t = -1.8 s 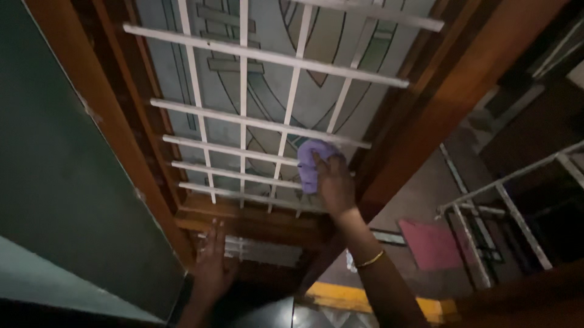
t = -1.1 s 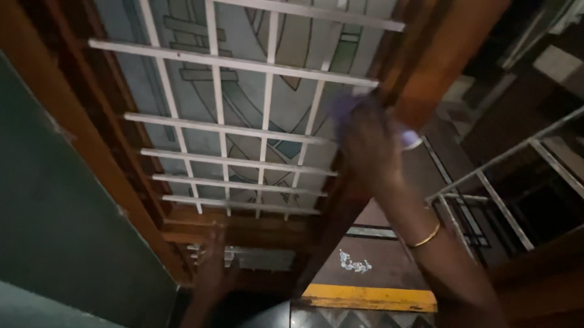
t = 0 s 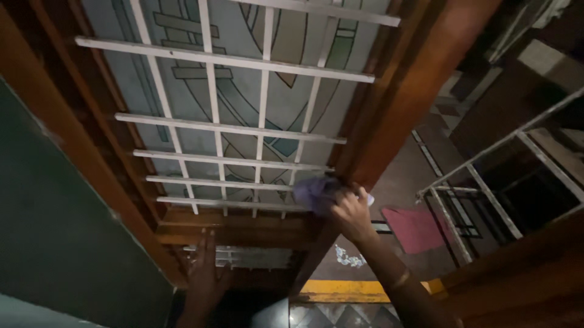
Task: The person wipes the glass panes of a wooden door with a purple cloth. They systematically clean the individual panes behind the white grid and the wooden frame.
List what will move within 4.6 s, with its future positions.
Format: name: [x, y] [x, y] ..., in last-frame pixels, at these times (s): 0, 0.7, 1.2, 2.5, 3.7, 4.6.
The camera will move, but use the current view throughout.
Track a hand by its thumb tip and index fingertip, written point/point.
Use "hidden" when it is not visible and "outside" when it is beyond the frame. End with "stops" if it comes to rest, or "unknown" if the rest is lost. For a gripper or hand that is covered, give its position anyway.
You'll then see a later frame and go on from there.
purple cloth: [324, 195] [193, 197] [85, 109] [151, 205] [179, 180] [217, 186]
left hand: [229, 265]/[210, 232] [175, 274]/[146, 242] [138, 291]/[103, 258] [127, 290]/[91, 258] [140, 282]/[106, 248] [146, 284]/[116, 247]
right hand: [331, 209]/[325, 199] [203, 161]/[207, 157] [61, 115]/[87, 72] [138, 208]/[155, 189] [196, 170]/[185, 158] [223, 170]/[218, 161]

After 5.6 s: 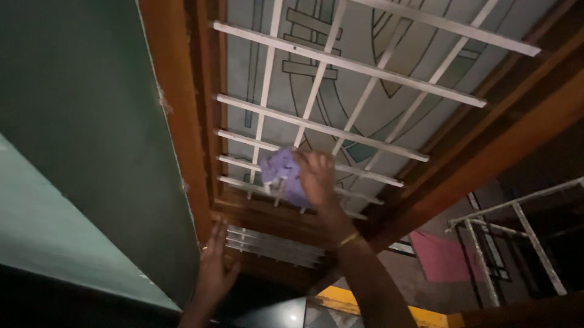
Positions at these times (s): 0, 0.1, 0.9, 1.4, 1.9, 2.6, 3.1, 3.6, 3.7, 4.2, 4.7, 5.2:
purple cloth: [287, 175] [284, 174] [339, 186] [346, 194] [349, 200] [339, 206] [325, 223] [314, 188] [313, 192] [309, 202] [304, 207] [274, 193]
left hand: [237, 258]/[220, 220] [240, 258]/[221, 220] [268, 254]/[262, 218] [276, 248]/[266, 217] [279, 260]/[267, 225] [284, 270]/[271, 235] [277, 267]/[262, 235] [271, 268]/[258, 234] [264, 273]/[252, 237] [262, 271]/[247, 238] [257, 269]/[243, 239] [245, 271]/[231, 237]
right hand: [300, 162]/[295, 150] [300, 165]/[293, 151] [343, 186]/[351, 167] [341, 192]/[355, 175] [360, 213]/[363, 199] [349, 190]/[350, 182] [336, 214]/[332, 198] [324, 207]/[327, 193] [310, 200]/[314, 188] [320, 203]/[320, 191] [307, 210]/[305, 201] [279, 195]/[277, 187]

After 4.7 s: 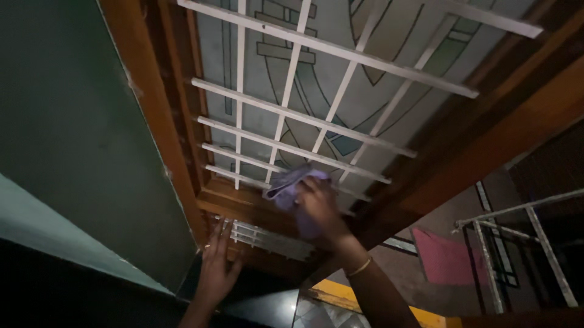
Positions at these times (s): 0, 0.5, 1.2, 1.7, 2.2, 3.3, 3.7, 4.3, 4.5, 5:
purple cloth: [297, 191] [267, 176] [238, 173] [247, 215] [267, 214] [254, 162] [254, 160] [279, 170] [294, 175] [332, 195]
left hand: [243, 251]/[229, 219] [230, 252]/[215, 217] [224, 243]/[209, 211] [211, 248]/[191, 208] [215, 233]/[192, 201] [199, 235]/[173, 206] [193, 247]/[173, 215] [227, 236]/[209, 204] [227, 240]/[210, 209] [250, 260]/[232, 230]
right hand: [300, 194]/[298, 185] [273, 179]/[270, 170] [257, 178]/[257, 178] [255, 203]/[246, 200] [276, 184]/[271, 173] [257, 187]/[237, 170] [251, 179]/[243, 169] [275, 194]/[264, 179] [291, 203]/[284, 187] [326, 213]/[321, 199]

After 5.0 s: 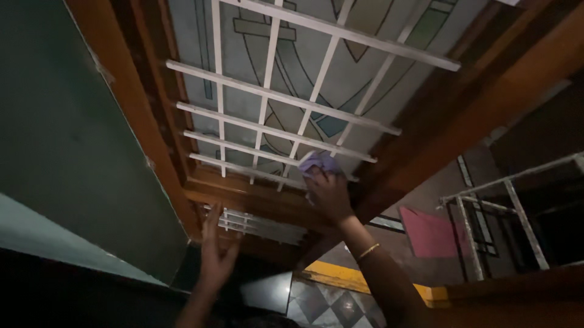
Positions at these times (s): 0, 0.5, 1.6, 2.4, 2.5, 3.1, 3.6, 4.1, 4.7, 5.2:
purple cloth: [318, 168] [330, 194] [319, 189] [290, 187] [289, 182] [258, 176] [258, 171] [232, 172] [218, 167] [205, 160]
left hand: [238, 234]/[217, 204] [260, 266]/[241, 239] [266, 272]/[244, 246] [244, 267]/[222, 240] [243, 268]/[220, 240] [231, 267]/[206, 240] [222, 264]/[197, 238] [205, 267]/[180, 242] [184, 271]/[153, 248] [166, 275]/[138, 249]
right hand: [313, 186]/[308, 172] [330, 207]/[325, 198] [311, 203]/[309, 197] [288, 196]/[278, 187] [288, 195]/[278, 182] [263, 184]/[250, 171] [259, 183]/[250, 172] [236, 187]/[223, 180] [222, 181]/[208, 176] [206, 177]/[198, 172]

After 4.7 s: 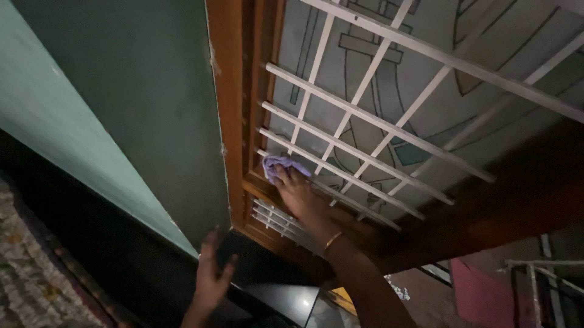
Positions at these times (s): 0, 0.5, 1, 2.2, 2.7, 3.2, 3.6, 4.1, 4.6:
purple cloth: [281, 169] [271, 159] [322, 191] [354, 236] [263, 202] [266, 122] [221, 21] outside outside
left hand: [233, 259]/[212, 231] [217, 258]/[200, 227] [256, 261]/[243, 231] [271, 293]/[254, 261] [212, 293]/[188, 264] [205, 239]/[186, 209] [209, 171]/[186, 131] [230, 111]/[200, 60] [230, 113]/[211, 67]
right hand: [282, 183]/[270, 174] [267, 175]/[262, 169] [315, 207]/[312, 199] [343, 251]/[338, 241] [253, 215]/[248, 204] [281, 130]/[296, 112] [193, 43]/outside outside outside

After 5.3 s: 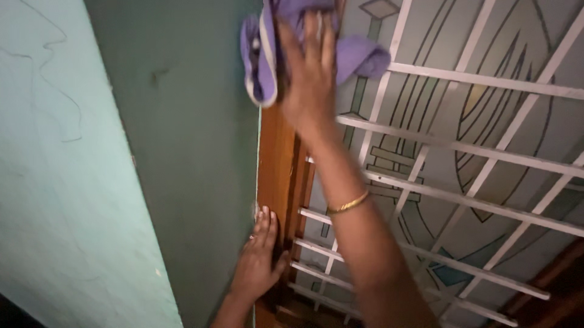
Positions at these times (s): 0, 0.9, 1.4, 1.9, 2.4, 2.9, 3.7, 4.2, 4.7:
purple cloth: [301, 46] [294, 94] [294, 179] [294, 154] [290, 216] [292, 224] [290, 225] [300, 87] [326, 58]
left hand: [287, 252]/[269, 212] [282, 256]/[266, 215] [284, 265]/[271, 227] [274, 262]/[253, 224] [274, 262]/[248, 221] [275, 259]/[249, 217] [273, 259]/[251, 212] [283, 257]/[260, 212] [287, 257]/[262, 213]
right hand: [275, 87]/[280, 21] [261, 134]/[274, 78] [267, 198]/[271, 166] [267, 189]/[273, 149] [276, 235]/[268, 207] [268, 244]/[267, 222] [271, 242]/[267, 220] [282, 95]/[276, 51] [292, 70]/[295, 36]

